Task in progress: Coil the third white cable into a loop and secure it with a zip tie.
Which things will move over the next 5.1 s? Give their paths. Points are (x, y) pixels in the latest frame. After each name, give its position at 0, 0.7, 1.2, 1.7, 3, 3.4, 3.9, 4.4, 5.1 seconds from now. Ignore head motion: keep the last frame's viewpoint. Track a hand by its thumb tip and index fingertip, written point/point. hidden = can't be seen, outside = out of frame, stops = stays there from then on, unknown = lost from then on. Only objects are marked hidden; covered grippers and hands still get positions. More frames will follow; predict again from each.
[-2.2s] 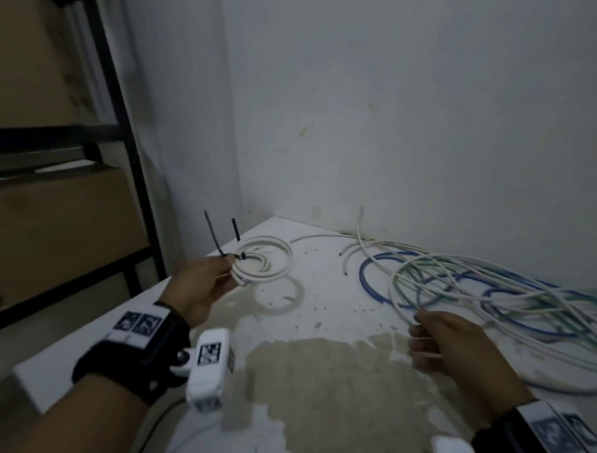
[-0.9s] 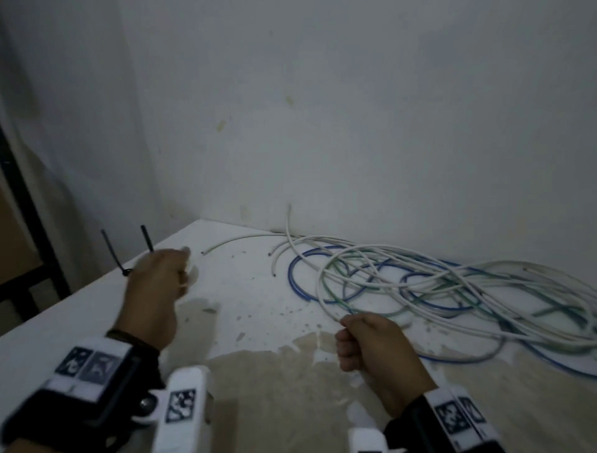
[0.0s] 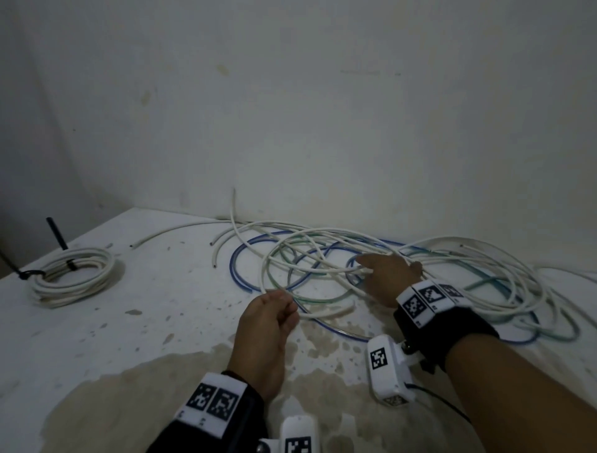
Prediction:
white cable: (322, 234) (316, 191) (341, 143) (393, 142) (504, 95) (480, 115) (430, 175) (556, 195) (357, 260)
left hand: (285, 297)/(290, 294) (281, 295)/(257, 282) (260, 266)/(270, 251) (401, 155)/(435, 188) (375, 192)/(399, 207) (413, 191)/(417, 215) (468, 169)/(477, 219) (506, 221)/(511, 253) (381, 152)/(425, 189)
right hand: (365, 274)/(349, 273) (398, 176)/(390, 181) (454, 76)/(436, 86) (488, 145)/(470, 127) outside outside (540, 327)/(513, 301) (543, 264)/(566, 324) (509, 308)/(526, 319)

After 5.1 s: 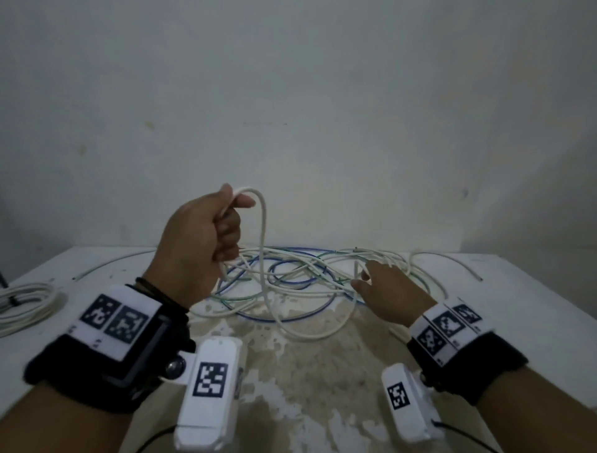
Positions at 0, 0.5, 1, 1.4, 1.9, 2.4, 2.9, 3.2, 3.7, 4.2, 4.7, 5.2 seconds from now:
white cable: (264, 262) (184, 207) (131, 268) (153, 277) (212, 255) (221, 263) (149, 175) (106, 167) (88, 155) (94, 179) (175, 235) (200, 239)
left hand: (226, 187)/(250, 205) (146, 167)/(172, 169) (62, 157)/(91, 159) (148, 211)/(169, 227) (182, 216)/(212, 241) (189, 210)/(208, 240) (48, 141)/(56, 156) outside/(15, 159) outside (5, 156)/(18, 168) (78, 212)/(85, 226) (103, 221)/(111, 234)
right hand: (352, 276)/(365, 282) (257, 260)/(267, 220) (182, 302)/(177, 287) (198, 284)/(176, 276) (227, 217)/(215, 221) (229, 215)/(218, 234) (239, 254)/(247, 263) (266, 217)/(275, 227) (274, 259)/(252, 237) (264, 290)/(227, 287) (274, 246)/(264, 268) (309, 236)/(296, 246)

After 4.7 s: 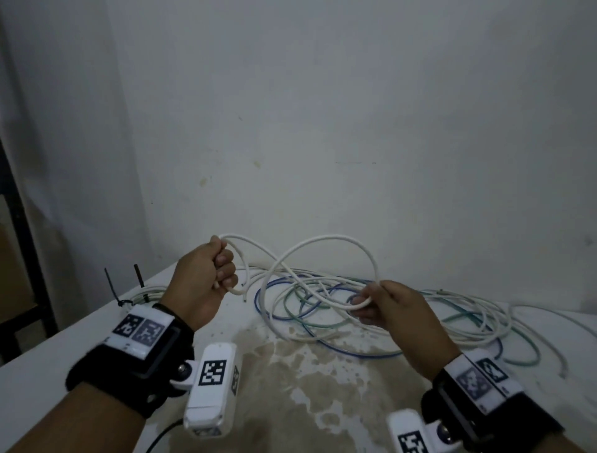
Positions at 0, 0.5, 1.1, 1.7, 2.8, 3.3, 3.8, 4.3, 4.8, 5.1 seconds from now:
white cable: (285, 262) (306, 268) (301, 304) (322, 273) (340, 323) (336, 326) (377, 222) (408, 246) (376, 308) (381, 316)
left hand: (217, 236)/(223, 248) (233, 245)/(240, 257) (254, 254)/(263, 267) (314, 273)/(328, 302) (320, 267)/(330, 291) (325, 268)/(332, 291) (362, 292)/(375, 348) (313, 276)/(315, 273) (335, 260)/(343, 257) (352, 279)/(376, 282)
right hand: (369, 282)/(358, 301) (405, 275)/(393, 284) (337, 300)/(340, 321) (318, 265)/(323, 282) (332, 268)/(323, 281) (324, 274)/(312, 247) (401, 183)/(397, 206) (449, 232)/(437, 232) (397, 272)/(397, 303) (390, 278)/(387, 293)

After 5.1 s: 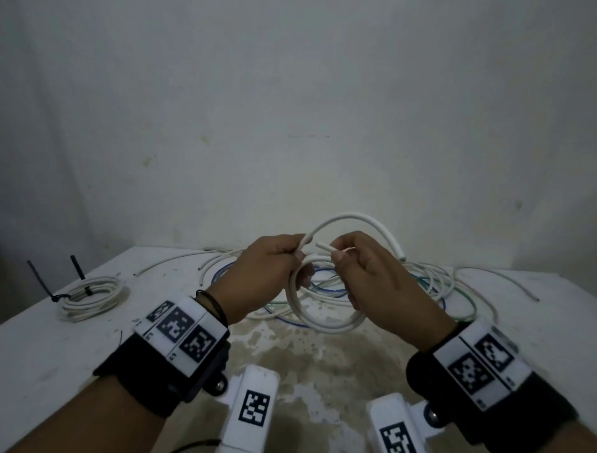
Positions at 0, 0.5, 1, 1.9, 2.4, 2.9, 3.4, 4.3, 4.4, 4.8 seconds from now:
white cable: (325, 285) (326, 302) (332, 308) (465, 420) (519, 435) (466, 399) (444, 386) (396, 357) (393, 356) (385, 353)
black zip tie: hidden hidden hidden hidden hidden outside outside (381, 309) (374, 306) (366, 298)
left hand: (297, 251)/(321, 252) (318, 248)/(332, 266) (326, 256)/(338, 276) (445, 320)/(469, 334) (497, 366)/(516, 363) (439, 350)/(453, 351) (412, 333)/(429, 338) (383, 318)/(388, 320) (383, 317)/(389, 320) (375, 311)/(388, 307)
right hand: (332, 246)/(329, 261) (330, 254)/(331, 250) (352, 268)/(337, 261) (459, 328)/(471, 353) (549, 347)/(557, 385) outside outside (433, 358)/(430, 362) (425, 362)/(424, 360) (385, 326)/(381, 316)

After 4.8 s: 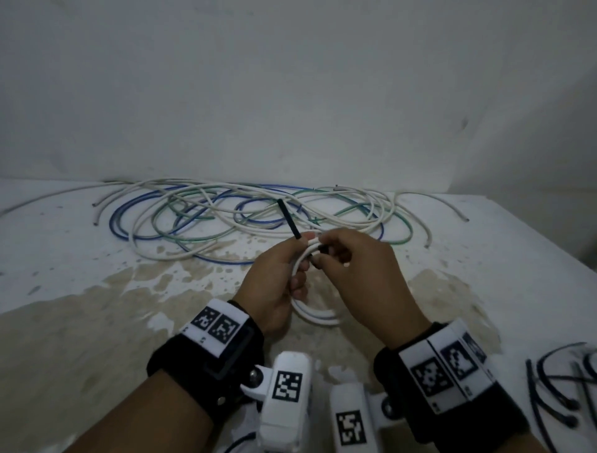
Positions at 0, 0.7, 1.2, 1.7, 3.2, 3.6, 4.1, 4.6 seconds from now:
white cable: (315, 285) (319, 303) (321, 295) (331, 293) (353, 302) (352, 300) (356, 302) (351, 300)
black zip tie: (292, 224) (304, 232) (306, 232) (331, 230) (363, 272) stops
left hand: (306, 240)/(321, 234) (310, 244)/(321, 232) (314, 235)/(316, 213) (321, 230)/(332, 237) (346, 248)/(355, 247) (345, 247)/(354, 250) (349, 254)/(361, 251) (339, 247)/(353, 232)
right hand: (315, 255)/(309, 245) (326, 254)/(329, 239) (333, 247)/(338, 234) (345, 238)/(346, 226) (365, 237)/(365, 240) (364, 230)/(362, 224) (366, 235)/(364, 233) (364, 233)/(358, 224)

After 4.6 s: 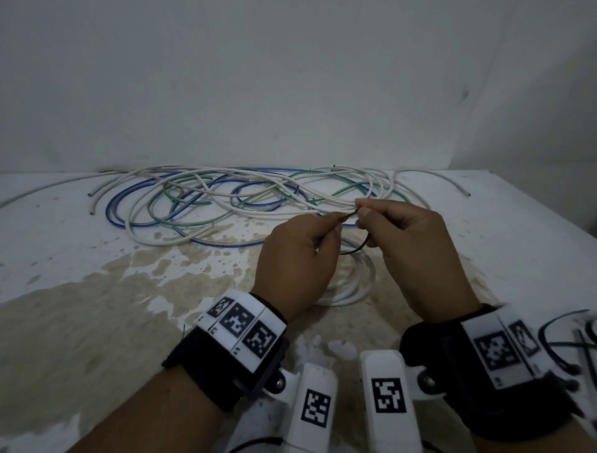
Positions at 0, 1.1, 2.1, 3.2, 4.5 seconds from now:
white cable: (349, 276) (348, 280) (345, 270) (348, 270) (347, 294)
black zip tie: (359, 244) (361, 215) (357, 214) (369, 216) (363, 212)
left hand: (334, 222)/(349, 207) (345, 223)/(355, 231) (358, 229)/(359, 211) (336, 222)/(338, 237) (349, 243)/(352, 241)
right hand: (360, 207)/(353, 197) (353, 210)/(354, 216) (356, 210)/(347, 225) (372, 213)/(362, 213) (359, 214)/(351, 224)

